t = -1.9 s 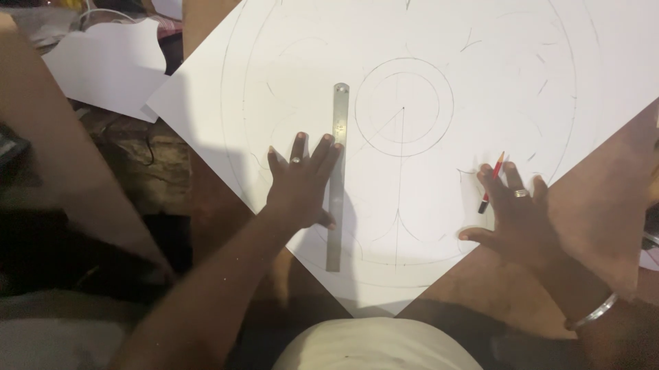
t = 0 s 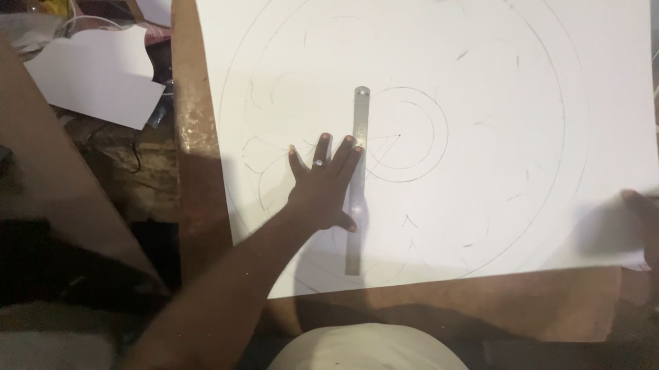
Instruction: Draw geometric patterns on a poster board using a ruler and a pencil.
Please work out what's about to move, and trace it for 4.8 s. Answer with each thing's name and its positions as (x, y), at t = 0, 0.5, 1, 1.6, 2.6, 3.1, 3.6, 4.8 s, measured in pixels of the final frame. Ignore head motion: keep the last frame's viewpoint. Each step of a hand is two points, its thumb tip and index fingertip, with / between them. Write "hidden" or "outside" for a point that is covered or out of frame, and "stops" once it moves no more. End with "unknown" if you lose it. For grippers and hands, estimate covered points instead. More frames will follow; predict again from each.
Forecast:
large white poster board: (422, 134) (415, 143) (394, 140) stops
steel ruler: (357, 181) (350, 131) (366, 202) (371, 199) stops
red pencil with black end: hidden hidden hidden (449, 259) (450, 262) (450, 261) (451, 261) (381, 149)
left hand: (352, 234)/(356, 148) (338, 183)/(354, 97) (381, 249)/(349, 177) (385, 248)/(355, 171) (387, 248)/(360, 171) stops

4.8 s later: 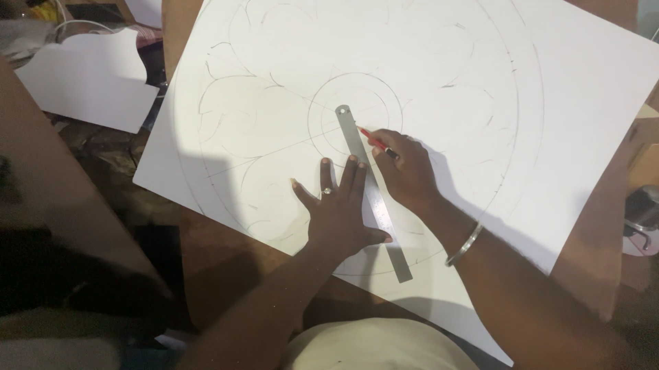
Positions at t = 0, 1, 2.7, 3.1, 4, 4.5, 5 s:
large white poster board: (387, 136) (387, 136) (454, 100) (439, 87) (437, 116) (373, 125) (375, 122)
steel ruler: (374, 192) (372, 192) (319, 152) (292, 101) (368, 153) (318, 171) (367, 159)
red pencil with black end: (377, 143) (455, 308) hidden (545, 224) (456, 290) (411, 292) (420, 217)
left hand: (387, 244)/(358, 166) (386, 241)/(357, 164) (334, 193)/(299, 117) (303, 151)/(279, 64) (362, 202)/(355, 116) (325, 222)/(309, 140) (373, 211)/(356, 128)
right hand: (377, 149)/(373, 135) (453, 316)/(437, 290) unknown

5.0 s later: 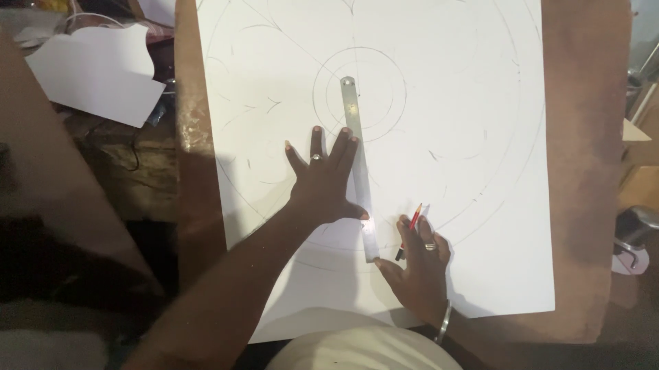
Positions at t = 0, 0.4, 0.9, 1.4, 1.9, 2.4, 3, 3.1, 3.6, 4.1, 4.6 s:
large white poster board: (369, 134) (369, 134) (369, 134) (369, 134) (369, 134) (369, 134) (369, 134) (369, 134) (369, 134) (370, 134) (386, 140)
steel ruler: (360, 170) (360, 169) (362, 170) (361, 170) (361, 171) (362, 171) (361, 171) (362, 171) (360, 171) (272, 209) (279, 203)
red pencil with black end: (410, 230) (409, 229) (409, 230) (410, 231) (404, 203) (385, 132) (373, 118) (375, 132) (440, 276) (577, 203) (599, 208)
left hand: (364, 222)/(351, 139) (363, 221)/(351, 139) (363, 221)/(353, 138) (364, 221)/(351, 139) (363, 222)/(352, 138) (363, 223)/(352, 139) (364, 221)/(353, 139) (363, 222)/(352, 139) (362, 223)/(353, 140) (297, 247)/(254, 177) (294, 242)/(262, 169)
right hand: (379, 265)/(403, 224) (376, 264)/(402, 223) (377, 263)/(402, 224) (377, 264)/(401, 224) (390, 216)/(391, 195) (381, 139)/(380, 122) (370, 134)/(366, 105) (373, 147)/(368, 119) (442, 284)/(428, 268) (534, 217)/(565, 203) (558, 226)/(579, 216)

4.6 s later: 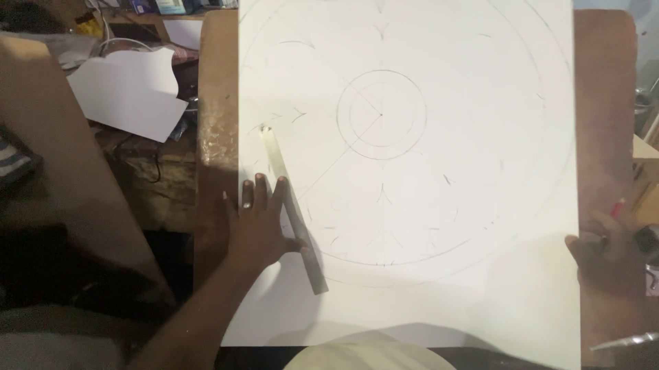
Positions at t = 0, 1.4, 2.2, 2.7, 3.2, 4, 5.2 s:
large white poster board: (395, 151) (417, 121) (402, 134) stops
steel ruler: (292, 210) (325, 97) (398, 187) stops
red pencil with black end: (612, 221) (449, 267) (422, 282) (434, 239) stops
left hand: (306, 248)/(277, 178) (318, 150)/(328, 62) (384, 236)/(401, 155) (386, 237)/(402, 155) stops
right hand: (569, 238)/(591, 229) (472, 332)/(449, 310) (436, 320)/(416, 288) (394, 282)/(427, 235) stops

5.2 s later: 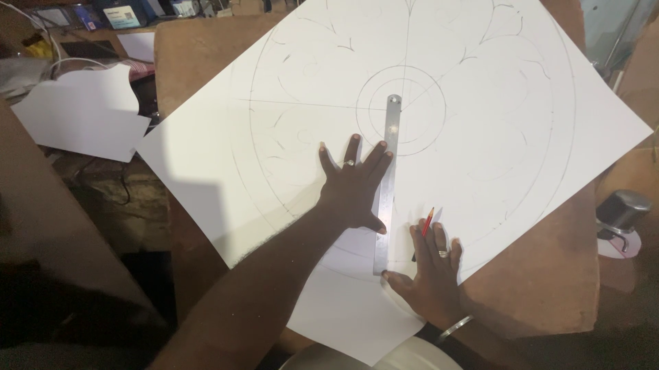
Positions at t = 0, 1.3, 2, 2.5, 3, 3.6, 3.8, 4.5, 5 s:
large white poster board: (380, 135) (380, 135) (380, 135) (380, 135) (380, 135) (371, 125) (371, 124) (361, 126) (365, 128)
steel ruler: (387, 185) (388, 186) (389, 189) (388, 183) (358, 185) (331, 158) (342, 163) (358, 178) (354, 180)
red pencil with black end: (423, 233) (432, 223) (418, 134) (413, 224) (488, 244) (384, 270) (354, 271) hidden hidden
left hand: (380, 237)/(386, 154) (379, 237)/(386, 154) (380, 238)/(388, 156) (380, 234)/(387, 153) (351, 235)/(359, 151) (321, 208)/(334, 125) (336, 213)/(341, 129) (360, 230)/(350, 147) (350, 234)/(353, 149)
right hand: (385, 278)/(414, 225) (396, 260)/(422, 216) (414, 141)/(412, 120) (407, 232)/(398, 208) (473, 275)/(471, 242) (395, 304)/(380, 276) (366, 296)/(352, 279) (548, 235)/(575, 227) (570, 241)/(607, 233)

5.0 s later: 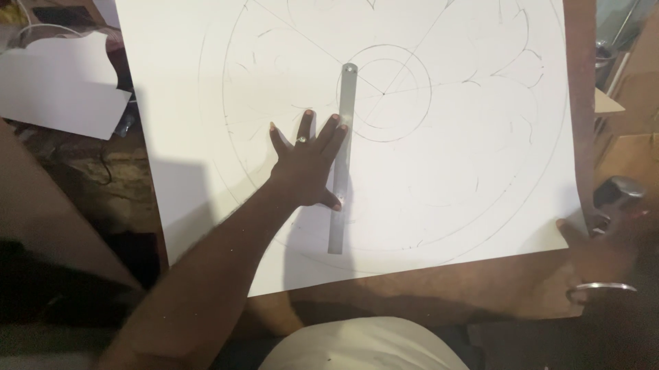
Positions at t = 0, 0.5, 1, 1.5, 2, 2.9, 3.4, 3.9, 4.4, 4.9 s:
steel ruler: (342, 158) (366, 181) (370, 177) (371, 179) stops
red pencil with black end: hidden (596, 248) (433, 235) (431, 239) (432, 240) (431, 239) (431, 239) (432, 238) (427, 231) (403, 177)
left hand: (338, 213)/(341, 126) (370, 233)/(358, 151) (373, 232)/(361, 149) (375, 232)/(363, 150) stops
right hand: (562, 222)/(600, 214) (517, 260)/(559, 244) (388, 272)/(416, 229) (387, 271)/(418, 230) (387, 272)/(418, 231) (386, 273)/(417, 232) (386, 273)/(417, 232) (386, 272)/(416, 232) (387, 261)/(413, 222) (399, 181)/(396, 160)

